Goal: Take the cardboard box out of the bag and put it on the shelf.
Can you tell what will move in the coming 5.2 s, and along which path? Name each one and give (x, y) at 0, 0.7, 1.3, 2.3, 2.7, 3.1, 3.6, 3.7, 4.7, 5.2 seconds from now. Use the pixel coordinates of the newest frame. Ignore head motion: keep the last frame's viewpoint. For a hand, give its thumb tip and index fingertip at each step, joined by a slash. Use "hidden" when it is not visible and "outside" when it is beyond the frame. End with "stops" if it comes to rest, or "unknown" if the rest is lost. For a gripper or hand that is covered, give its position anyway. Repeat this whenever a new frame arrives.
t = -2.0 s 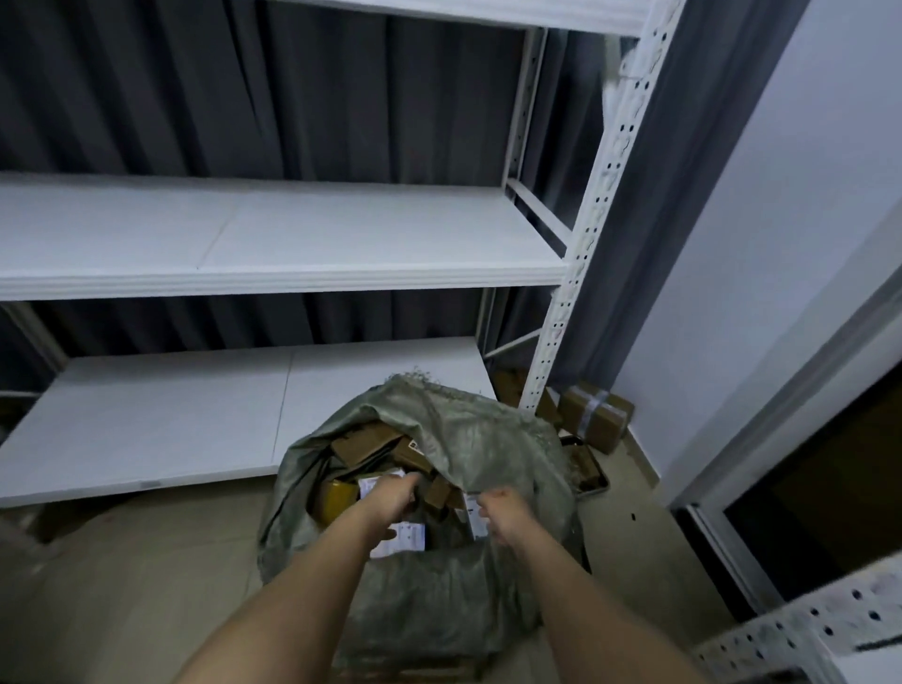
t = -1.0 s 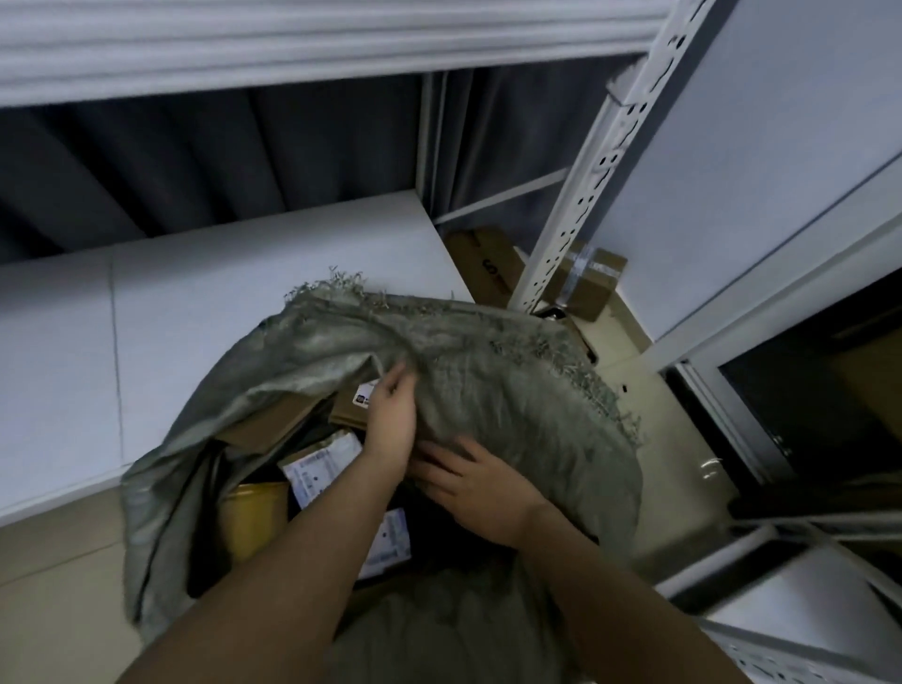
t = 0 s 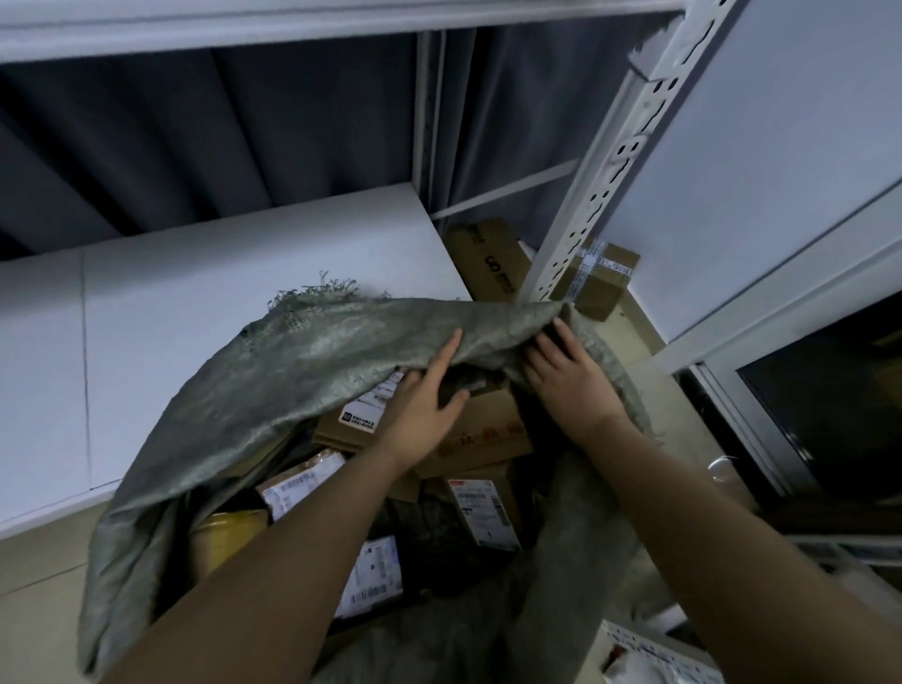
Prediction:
green woven sack: (381, 494) (381, 536) (381, 536) (381, 536) (381, 536) (381, 536) (381, 536) (381, 536) (381, 536) hidden
cardboard box marked 6-1: (479, 429) (449, 429) (396, 544) hidden hidden hidden hidden hidden hidden hidden
left hand: (470, 383)/(455, 324) (412, 400)/(425, 426) (337, 505)/(353, 542) unknown
right hand: (540, 394)/(518, 348) (493, 378)/(528, 403) (475, 482)/(507, 499) unknown

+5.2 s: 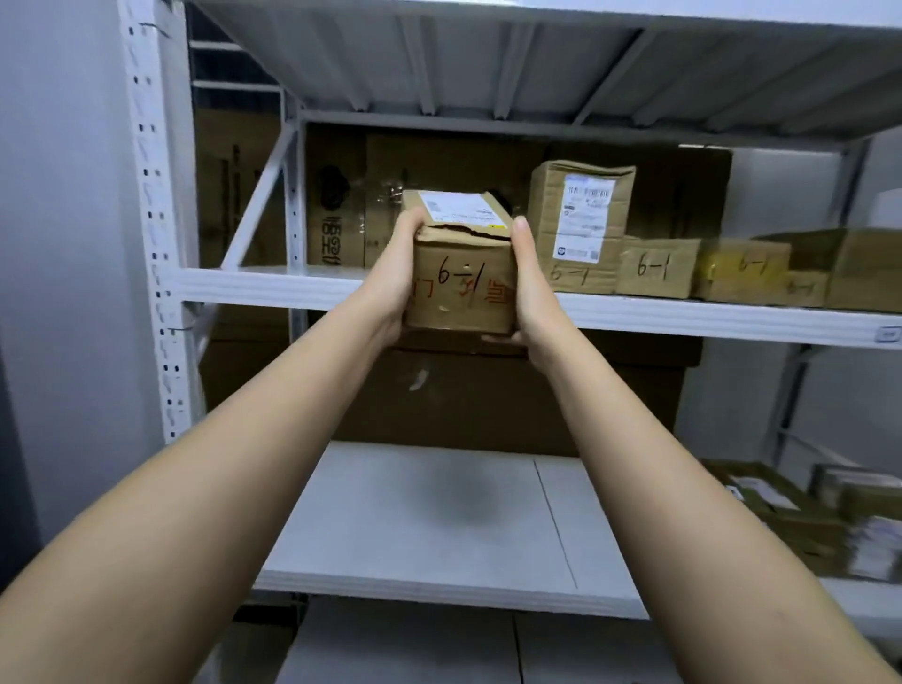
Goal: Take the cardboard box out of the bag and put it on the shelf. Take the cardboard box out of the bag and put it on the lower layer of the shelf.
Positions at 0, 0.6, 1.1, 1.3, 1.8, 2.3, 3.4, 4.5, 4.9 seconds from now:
cardboard box marked 6-1: (458, 264) (498, 246) (487, 257) (486, 259) (485, 259) (489, 260) stops
left hand: (423, 211)/(465, 247) (465, 198)/(474, 226) (468, 240)/(443, 242) (471, 252)/(448, 251) (472, 254)/(457, 265) (471, 257)/(459, 273) (293, 253)/(292, 266) outside outside
right hand: (514, 221)/(474, 245) (517, 240)/(524, 242) (519, 259)/(520, 266) (514, 258)/(521, 271) (515, 262)/(523, 273) (524, 259)/(530, 271) (360, 259)/(363, 272) outside outside

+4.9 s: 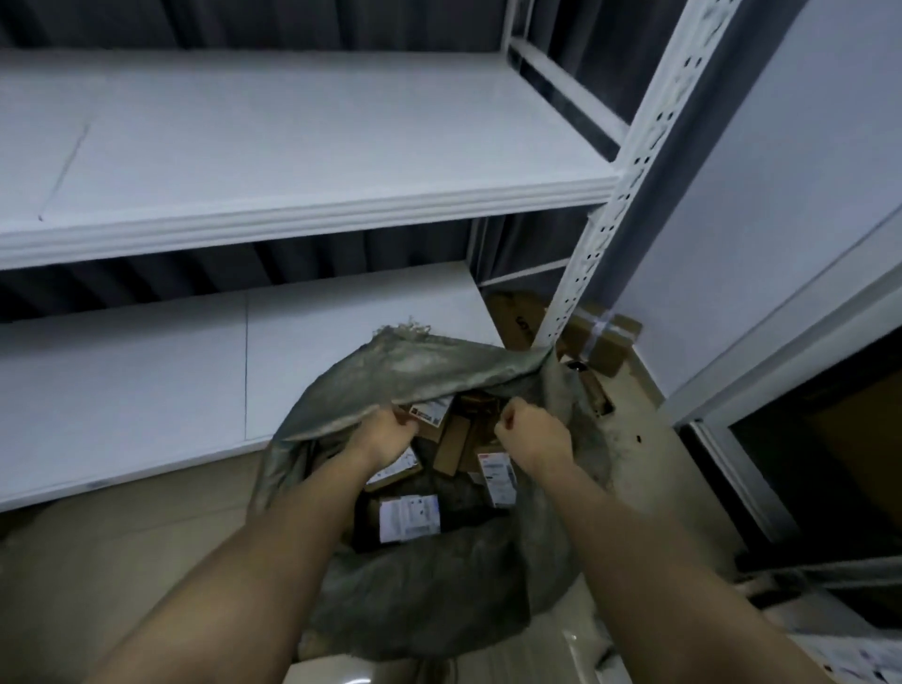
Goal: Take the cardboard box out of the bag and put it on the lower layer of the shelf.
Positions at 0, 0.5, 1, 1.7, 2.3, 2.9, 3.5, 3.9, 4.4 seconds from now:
cardboard box marked 6-2: (498, 475) (498, 475) (502, 477) (454, 432) (493, 363) (575, 497) hidden hidden hidden
left hand: (415, 420)/(409, 432) (422, 464)/(406, 463) (425, 465)/(413, 462) (428, 398)/(419, 413) (470, 337)/(475, 386) (553, 399)/(540, 529) unknown
right hand: (499, 415)/(506, 416) (470, 474)/(476, 445) (490, 462)/(509, 423) (462, 390)/(478, 381) (550, 310)/(552, 333) (678, 443)/(587, 494) unknown

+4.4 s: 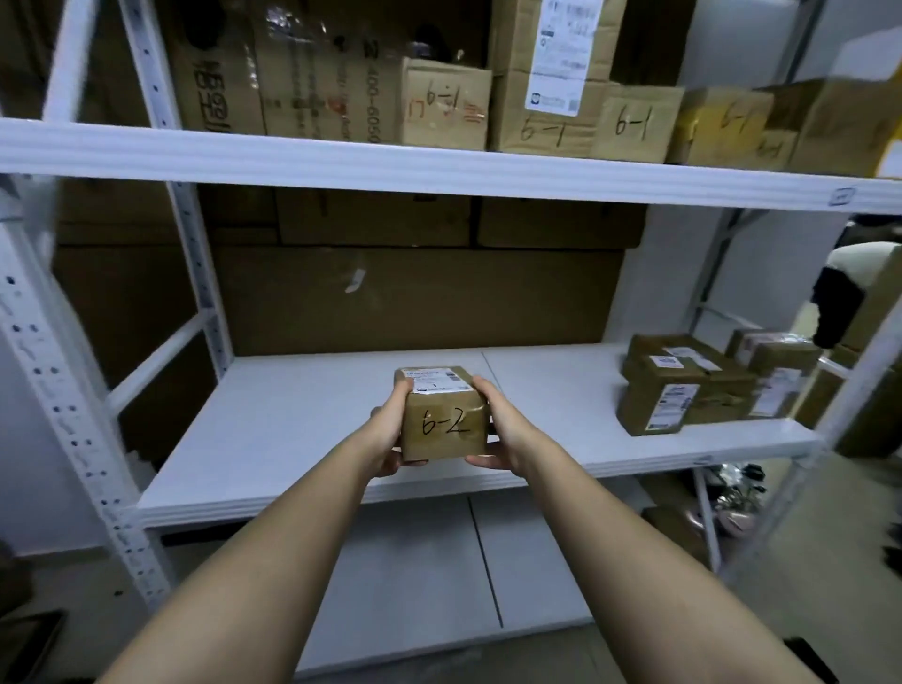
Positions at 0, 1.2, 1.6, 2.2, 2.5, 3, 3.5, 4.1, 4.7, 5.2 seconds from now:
cardboard box marked 6-2: (443, 413) (634, 415) (626, 415) (621, 407) (617, 400) (614, 395) (618, 393) (629, 391) hidden hidden
left hand: (404, 376)/(430, 413) (618, 411)/(621, 422) (614, 415)/(605, 427) (607, 417)/(609, 423) (603, 414)/(605, 420) (604, 407)/(600, 414) (606, 402)/(598, 415) (542, 407)/(546, 413) (236, 507)/(245, 507) outside
right hand: (473, 373)/(451, 404) (649, 412)/(637, 424) (643, 414)/(635, 428) (649, 424)/(636, 430) (648, 424)/(634, 423) (646, 417)/(636, 420) (650, 418)/(637, 423) (577, 408)/(574, 414) (300, 469)/(293, 477) outside

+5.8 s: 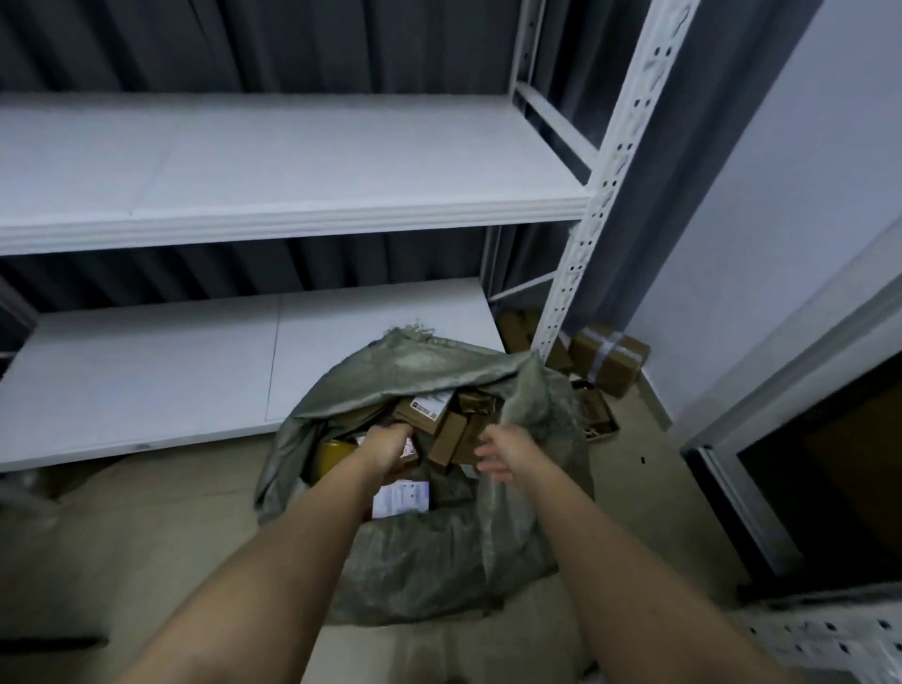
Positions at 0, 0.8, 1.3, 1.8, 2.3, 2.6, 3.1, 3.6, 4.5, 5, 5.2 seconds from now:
small box with red-and-white tape, marked 6-3: (400, 499) (402, 492) (402, 480) (415, 399) (434, 315) (421, 269) (413, 259) (427, 279) (463, 280) (490, 307) (525, 375)
left hand: (411, 429)/(413, 430) (392, 469)/(381, 473) (386, 450)/(386, 468) (394, 376)/(396, 389) (416, 320)/(408, 320) (423, 307)/(383, 251) (432, 289)/(402, 200) (424, 337)/(431, 224) (424, 230)/(435, 267) (471, 258)/(480, 302) (516, 312)/(515, 363)
right hand: (484, 433)/(479, 440) (417, 475)/(419, 475) (420, 462)/(423, 467) (447, 376)/(446, 387) (474, 292)/(452, 302) (471, 255)/(466, 273) (407, 253)/(429, 272) (435, 246)/(440, 263) (495, 251)/(476, 276) (537, 268)/(510, 305) (597, 337)/(559, 375)

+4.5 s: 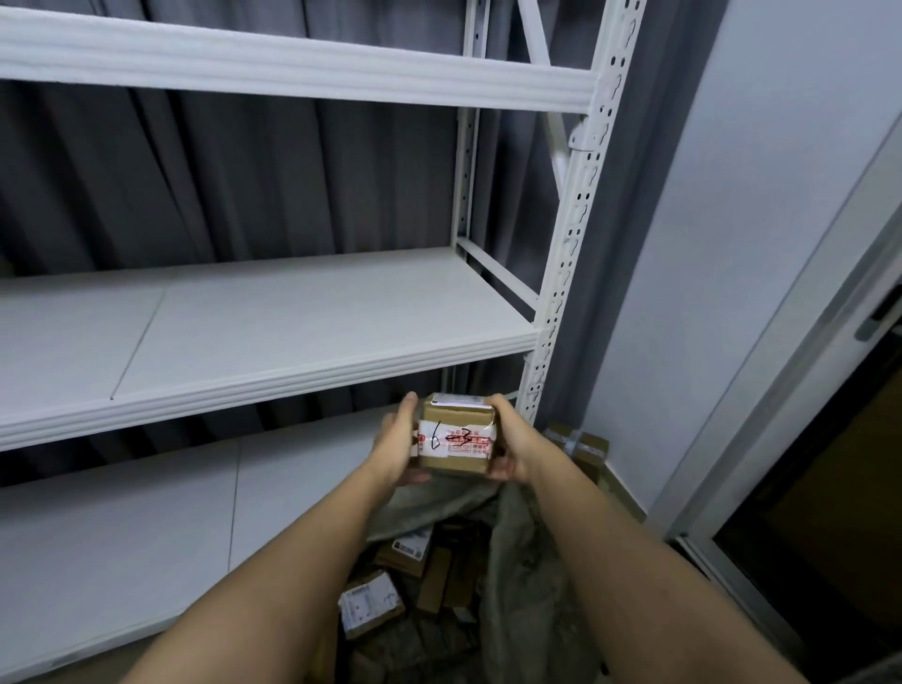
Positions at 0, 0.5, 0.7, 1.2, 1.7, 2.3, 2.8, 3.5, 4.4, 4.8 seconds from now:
small box with red-and-white tape, marked 6-3: (455, 434) (489, 460) (537, 522) outside hidden hidden hidden hidden hidden hidden
left hand: (414, 392)/(424, 419) (461, 416)/(474, 454) (513, 466)/(520, 514) outside unknown
right hand: (476, 401)/(462, 424) (518, 418)/(500, 453) (583, 479)/(560, 520) outside unknown

